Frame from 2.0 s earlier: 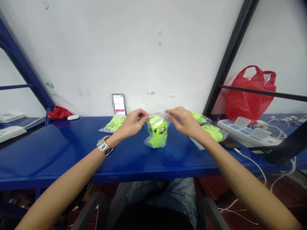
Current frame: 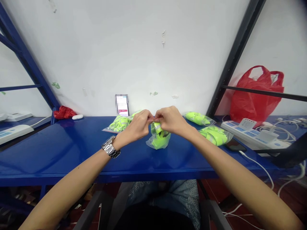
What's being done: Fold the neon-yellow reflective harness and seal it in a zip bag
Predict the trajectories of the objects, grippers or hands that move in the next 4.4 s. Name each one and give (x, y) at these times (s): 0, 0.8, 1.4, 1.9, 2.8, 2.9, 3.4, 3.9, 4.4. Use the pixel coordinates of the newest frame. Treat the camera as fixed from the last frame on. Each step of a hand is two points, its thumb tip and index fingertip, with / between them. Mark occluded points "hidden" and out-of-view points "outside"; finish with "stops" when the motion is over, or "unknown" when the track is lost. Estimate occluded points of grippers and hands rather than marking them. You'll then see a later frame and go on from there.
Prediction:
zip bag with neon-yellow harness: (159, 135) (161, 136) (160, 136) (160, 136) (157, 136) (157, 137) (164, 150) (160, 132) (160, 132)
left hand: (150, 120)/(151, 122) (155, 121)/(154, 122) (155, 123)/(154, 124) (156, 123)/(156, 123) (163, 124)/(160, 120) (158, 123)/(156, 123) (155, 132)/(156, 135) (163, 120)/(161, 122) (162, 118)/(161, 122)
right hand: (160, 121)/(157, 123) (160, 122)/(159, 123) (159, 122)/(160, 126) (160, 122)/(159, 126) (169, 120)/(168, 122) (168, 122)/(166, 122) (167, 132)/(163, 129) (168, 120)/(168, 121) (168, 120)/(168, 121)

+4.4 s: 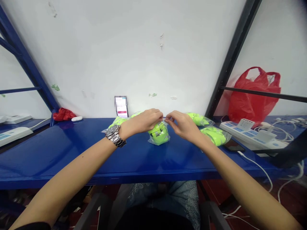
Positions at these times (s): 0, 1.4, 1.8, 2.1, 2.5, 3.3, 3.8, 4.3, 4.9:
zip bag with neon-yellow harness: (159, 133) (160, 134) (162, 135) (160, 134) (164, 139) (160, 137) stops
left hand: (161, 120)/(160, 123) (164, 121)/(161, 124) (161, 122)/(159, 124) (151, 122)/(155, 124) (150, 122)/(148, 125) (153, 120)/(153, 120) (154, 121)/(154, 121) stops
right hand: (167, 121)/(167, 122) (168, 121)/(168, 123) (174, 121)/(172, 124) (174, 122)/(172, 125) (177, 123)/(177, 126) (159, 121)/(157, 120) (160, 121)/(158, 123) (160, 122)/(159, 126) (161, 123)/(160, 126)

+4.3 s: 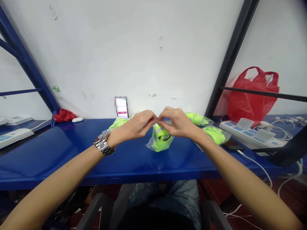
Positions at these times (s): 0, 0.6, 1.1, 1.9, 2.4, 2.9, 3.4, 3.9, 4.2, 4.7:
right hand: (160, 122)/(160, 126) (161, 122)/(161, 126) (165, 124)/(165, 126) (163, 124)/(164, 127) (163, 125)/(163, 127) (168, 125)/(168, 125) stops

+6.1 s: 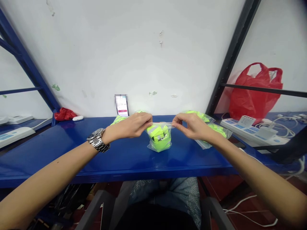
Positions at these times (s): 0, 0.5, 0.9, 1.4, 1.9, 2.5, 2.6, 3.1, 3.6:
zip bag with neon-yellow harness: (160, 137) (162, 136) (161, 139) (159, 137) (160, 121) (156, 115) stops
zip bag with neon-yellow harness: (214, 134) (214, 134) (214, 134) (214, 134) (214, 134) (214, 134) (214, 134) (192, 134) (163, 136)
left hand: (152, 124)/(148, 127) (152, 123)/(147, 125) (165, 125)/(161, 128) (154, 119)/(154, 121) (158, 130)/(160, 130) (156, 124)/(160, 121) (156, 126)/(160, 121) (153, 138)/(153, 140) (155, 139)/(154, 140)
right hand: (174, 124)/(175, 126) (175, 123)/(179, 126) (172, 125)/(173, 128) (170, 119)/(172, 122) (168, 129)/(166, 130) (183, 128)/(180, 124) (192, 126)/(191, 124) (185, 137)/(183, 129) (168, 138)/(162, 133)

